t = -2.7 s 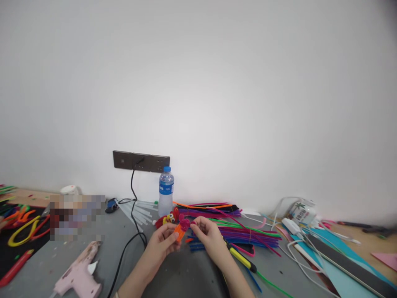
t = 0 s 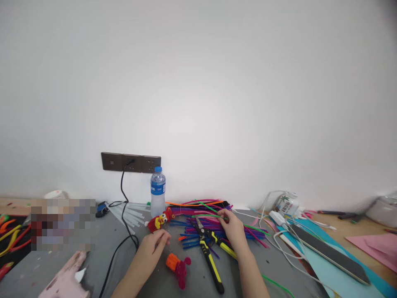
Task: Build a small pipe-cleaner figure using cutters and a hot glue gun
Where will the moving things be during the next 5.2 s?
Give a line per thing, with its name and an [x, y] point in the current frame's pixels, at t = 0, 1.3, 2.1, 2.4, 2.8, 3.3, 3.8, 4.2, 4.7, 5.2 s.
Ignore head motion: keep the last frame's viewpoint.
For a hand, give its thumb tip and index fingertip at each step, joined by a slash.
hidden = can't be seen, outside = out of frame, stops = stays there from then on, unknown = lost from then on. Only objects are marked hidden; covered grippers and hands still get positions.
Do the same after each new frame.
small yellow pipe-cleaner piece: hidden hidden [177, 230] [175, 233] [173, 234] [173, 237] [173, 237] [174, 240] [175, 241] [178, 247]
left hand: [168, 233]/[172, 243] [169, 235]/[172, 245] [170, 237]/[172, 231] [159, 225]/[158, 245] [172, 238]/[174, 238] [171, 241]/[172, 243] [171, 242]/[173, 244] [172, 242]/[174, 243] [171, 242]/[176, 244] [172, 244]/[175, 249]
right hand: [220, 219]/[217, 217] [215, 210]/[215, 215] [177, 228]/[177, 225] [172, 231]/[175, 229] [171, 235]/[176, 235] [171, 238]/[174, 239] [171, 239]/[176, 237] [172, 240]/[173, 237] [173, 243]/[172, 232] [178, 242]/[179, 235]

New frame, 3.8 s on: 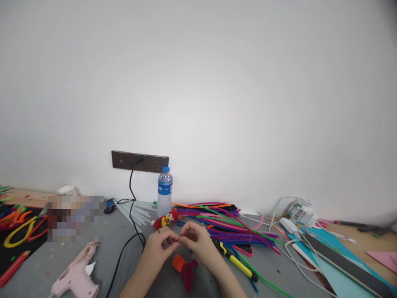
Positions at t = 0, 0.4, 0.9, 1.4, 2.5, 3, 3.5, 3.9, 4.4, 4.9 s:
small yellow pipe-cleaner piece: [179, 238] [181, 240] [182, 241] [185, 248] [176, 231] [182, 239] [183, 241] [186, 253] [177, 233] [179, 238]
left hand: [177, 242]/[179, 244] [179, 242]/[181, 244] [178, 242]/[182, 245] [178, 244]/[181, 250] [172, 231]/[172, 237] [179, 239]/[179, 244] [182, 241]/[180, 247] [185, 251]/[184, 256] [173, 233]/[175, 238] [175, 237]/[176, 229]
right hand: [178, 239]/[183, 238] [179, 240]/[180, 238] [180, 243]/[180, 233] [185, 243]/[186, 236] [182, 231]/[180, 235] [184, 238]/[185, 242] [183, 239]/[185, 242] [185, 249]/[187, 249] [177, 230]/[179, 234] [178, 230]/[181, 237]

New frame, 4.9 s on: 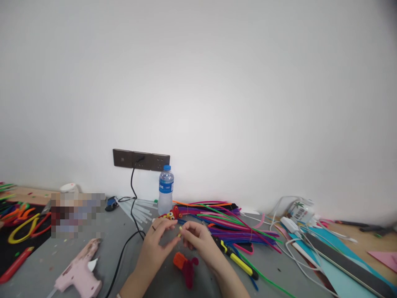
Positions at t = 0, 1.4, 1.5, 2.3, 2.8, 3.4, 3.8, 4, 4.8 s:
small yellow pipe-cleaner piece: [180, 236] [181, 236] [181, 235] [179, 233] [179, 232] [173, 225] [159, 213] [155, 211] [162, 216]
yellow and black cutters: [228, 252] [228, 252] [228, 252] [228, 252] [231, 281] [254, 290] [195, 242] [195, 245] hidden
left hand: [176, 234]/[177, 227] [177, 235]/[179, 239] [177, 234]/[180, 238] [177, 234]/[177, 235] [178, 235]/[177, 236] [171, 227]/[170, 229] [160, 214]/[160, 218] [157, 212]/[156, 215] [162, 216]/[164, 219]
right hand: [180, 228]/[182, 235] [180, 233]/[182, 240] [180, 232]/[183, 239] [227, 282]/[230, 250] [223, 278]/[225, 246] [245, 247]/[215, 243] [207, 227]/[182, 225] [209, 237]/[184, 235] [201, 276]/[178, 279]

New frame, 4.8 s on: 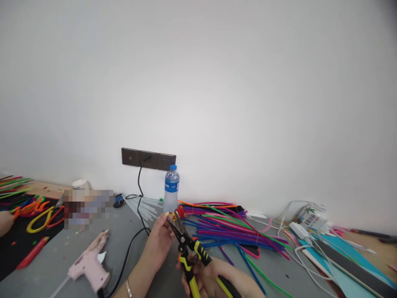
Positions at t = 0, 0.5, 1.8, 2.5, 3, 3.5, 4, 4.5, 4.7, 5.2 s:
small yellow pipe-cleaner piece: [167, 214] [170, 216] [169, 216] [166, 214] [176, 223] [179, 225] [185, 231] [189, 236] [189, 236] [194, 243]
yellow and black cutters: [193, 253] [193, 252] [193, 254] [203, 251] hidden [214, 234] [213, 229] [214, 229] [212, 234] [212, 235]
left hand: [168, 214]/[170, 218] [170, 217]/[169, 220] [169, 216]/[168, 218] [166, 214]/[164, 215] [178, 223]/[177, 222] [180, 225]/[178, 230] [187, 230]/[182, 238] [190, 235]/[186, 242] [190, 236]/[182, 241] [195, 243]/[187, 238]
right hand: [206, 275]/[183, 276] [203, 282]/[184, 275] [195, 271]/[184, 266] [207, 258]/[190, 260] [215, 248]/[192, 246] [214, 241]/[197, 242] [210, 236]/[194, 234] [209, 237]/[196, 230] [196, 245]/[200, 225] [197, 243]/[200, 230]

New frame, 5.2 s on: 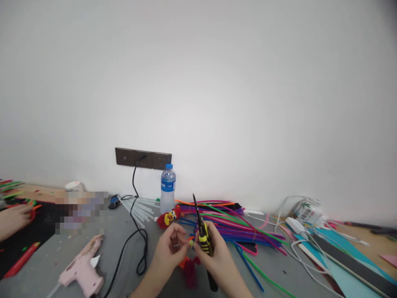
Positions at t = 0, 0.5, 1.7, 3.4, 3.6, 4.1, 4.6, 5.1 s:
small yellow pipe-cleaner piece: [191, 243] [192, 245] [190, 245] [169, 217] [169, 217] [172, 220] stops
yellow and black cutters: [203, 238] [201, 240] [202, 240] [192, 254] [192, 255] [192, 255] [193, 257] [193, 260]
left hand: [192, 243]/[184, 238] [196, 252]/[187, 243] [191, 253]/[179, 253] [168, 219]/[168, 226] [169, 221]/[170, 227] [170, 225]/[174, 229] [172, 228]/[174, 235] [171, 229]/[175, 233]
right hand: [193, 243]/[197, 230] [193, 250]/[194, 233] [190, 249]/[193, 233] [194, 266]/[186, 269] [190, 267]/[184, 270] [190, 267]/[188, 267] [188, 268]/[184, 264] [192, 279]/[184, 262]

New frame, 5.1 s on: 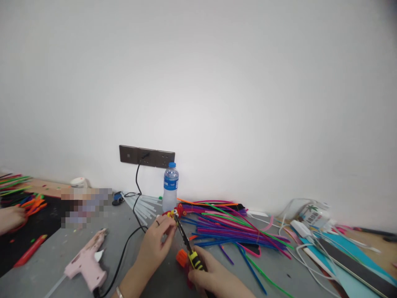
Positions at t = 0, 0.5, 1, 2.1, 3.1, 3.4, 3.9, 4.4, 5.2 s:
small yellow pipe-cleaner piece: [175, 219] [175, 222] [175, 222] [185, 231] [190, 235] [191, 233] [193, 232] [193, 232] [197, 229]
yellow and black cutters: [195, 259] [196, 258] [221, 243] [244, 240] stops
left hand: [173, 227]/[177, 231] [173, 231]/[177, 234] [175, 227]/[174, 235] [187, 232]/[182, 241] [186, 236]/[189, 240] [186, 236]/[191, 237] [188, 239]/[193, 235] [189, 242]/[194, 235] [195, 248]/[199, 234]
right hand: [193, 278]/[185, 260] [195, 279]/[183, 257] [216, 250]/[210, 239] [206, 227]/[201, 218] [196, 234]/[192, 238] [197, 233]/[194, 237] [198, 234]/[196, 237] [198, 232]/[197, 237] [202, 228]/[199, 233]

